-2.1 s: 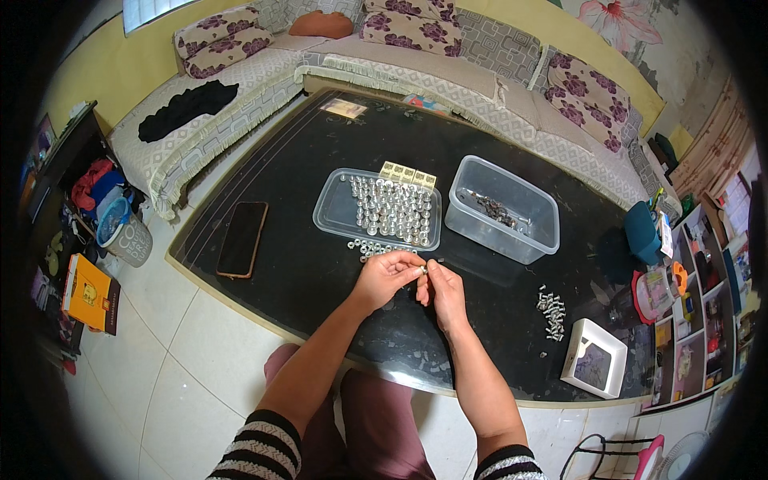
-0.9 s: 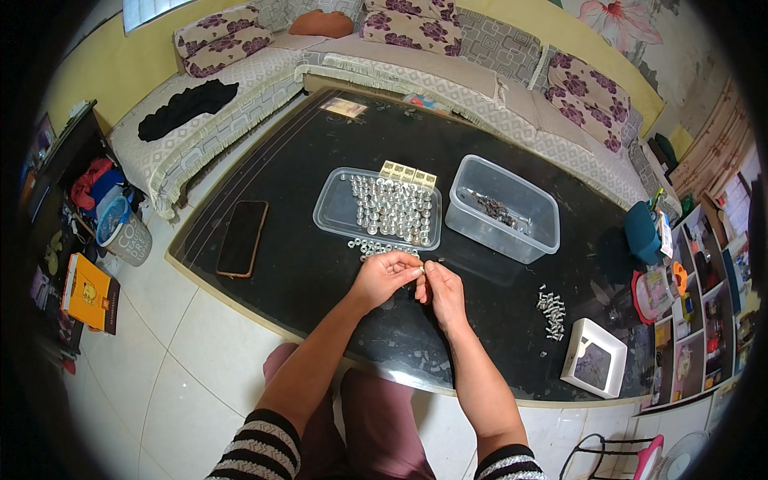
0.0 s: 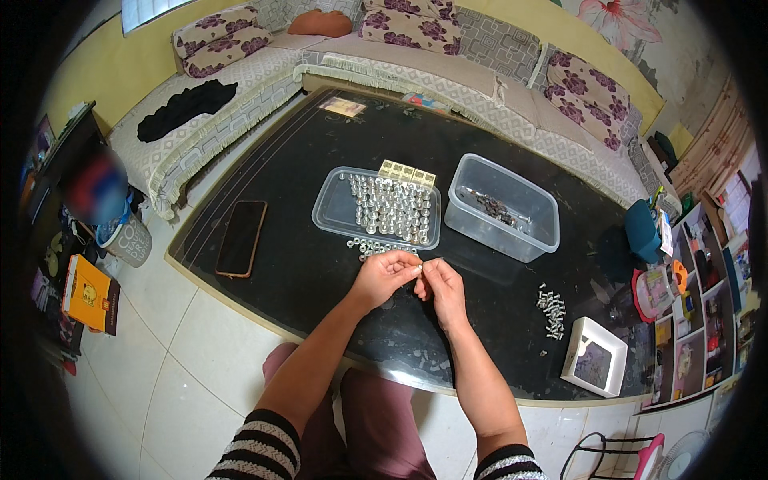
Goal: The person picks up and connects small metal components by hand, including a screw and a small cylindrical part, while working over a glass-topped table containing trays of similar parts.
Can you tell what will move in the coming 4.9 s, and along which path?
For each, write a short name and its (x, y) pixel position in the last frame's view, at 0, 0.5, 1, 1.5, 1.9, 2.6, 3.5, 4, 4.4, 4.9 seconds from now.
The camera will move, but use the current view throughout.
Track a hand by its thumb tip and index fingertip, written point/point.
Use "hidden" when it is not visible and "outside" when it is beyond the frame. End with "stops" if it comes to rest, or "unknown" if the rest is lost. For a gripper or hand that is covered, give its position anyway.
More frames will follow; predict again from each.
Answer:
small silver screw: (422, 266) (422, 266) (423, 266) (422, 266) (424, 269) (423, 268) (424, 269) (392, 238) (370, 217) (348, 196)
small silver nut: (419, 268) (419, 268) (419, 268) (419, 267) (422, 270) (421, 269) (421, 270) (390, 240) (369, 219) (348, 198)

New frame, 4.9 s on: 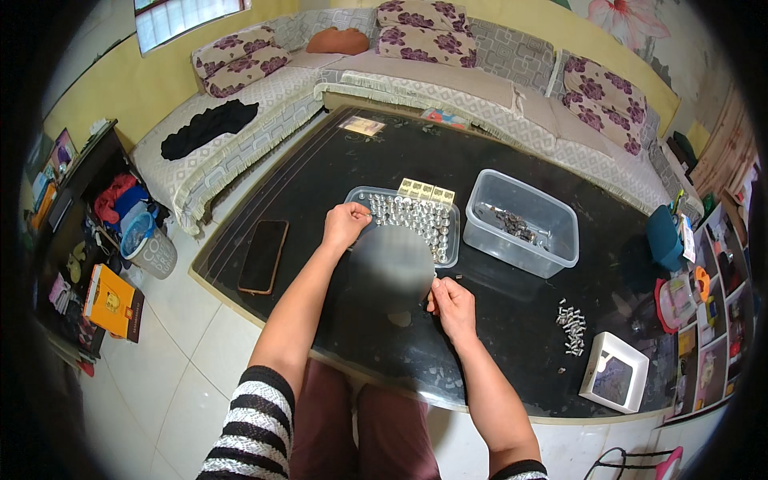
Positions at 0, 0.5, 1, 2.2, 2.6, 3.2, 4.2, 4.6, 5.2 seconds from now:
small silver screw: hidden hidden hidden hidden (543, 293) (431, 279) stops
small silver nut: hidden hidden hidden hidden (376, 260) (427, 281) stops
left hand: (369, 218)/(366, 213) (363, 225)/(361, 214) (374, 272)/(372, 259) (366, 270)/(362, 257) (373, 263)/(368, 257) (425, 286)/(428, 274) (427, 281)/(432, 273) (426, 282)/(431, 272) (428, 286)/(434, 281)
right hand: (434, 280)/(432, 299) (431, 281)/(430, 298) (441, 279)/(438, 294) (563, 299)/(567, 295) (543, 295)/(541, 291) (437, 277)/(436, 270) (436, 279)/(436, 272) (438, 278)/(435, 282) (439, 281)/(432, 296)

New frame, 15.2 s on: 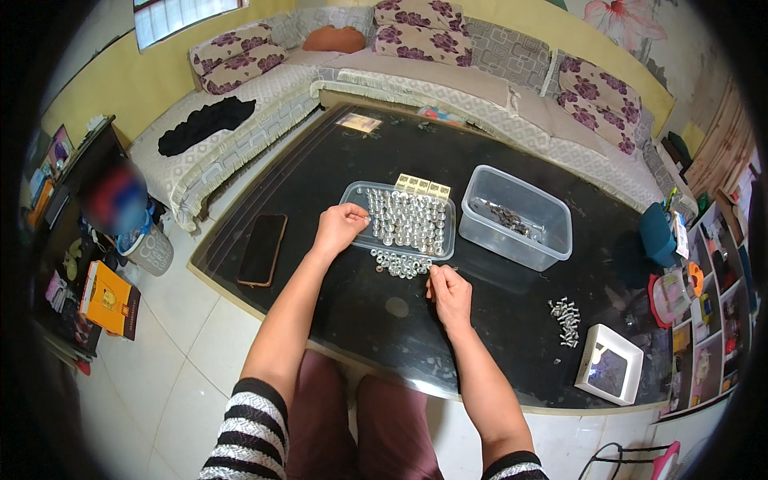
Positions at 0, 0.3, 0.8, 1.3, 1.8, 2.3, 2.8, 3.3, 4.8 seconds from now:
small silver screw: hidden hidden hidden hidden hidden (514, 292) (441, 277) (425, 278) (433, 271)
small silver nut: hidden hidden hidden hidden hidden hidden (380, 268) (419, 280) (430, 273)
left hand: (366, 222)/(365, 217) (368, 220)/(366, 216) (400, 260)/(399, 250) (416, 284)/(417, 273) (404, 275)/(404, 266) (367, 263)/(365, 252) (378, 274)/(376, 263) (416, 285)/(416, 275) (426, 275)/(430, 268)
right hand: (434, 268)/(432, 285) (432, 269)/(430, 284) (425, 266)/(422, 280) (452, 282)/(456, 284) (548, 299)/(552, 294) (517, 292)/(516, 289) (448, 275)/(442, 272) (432, 279)/(429, 273) (437, 276)/(435, 269)

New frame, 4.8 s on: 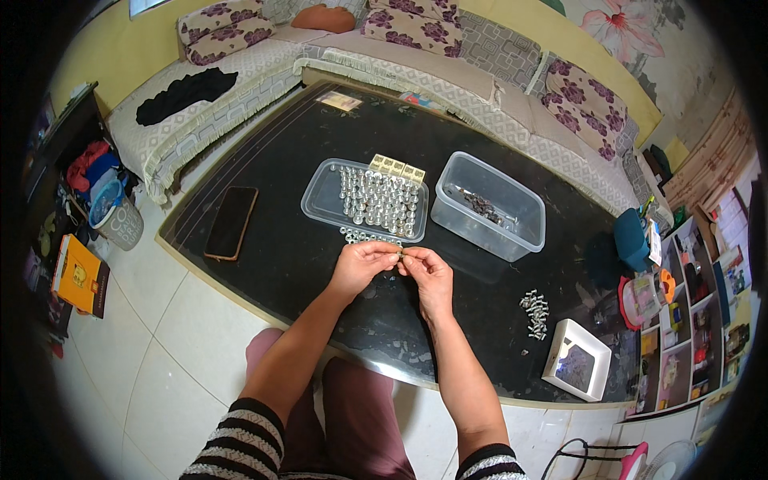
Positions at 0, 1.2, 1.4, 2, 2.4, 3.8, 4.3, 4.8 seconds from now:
right hand: (406, 258)/(404, 251) (409, 255)/(403, 257) (410, 254)/(402, 267) stops

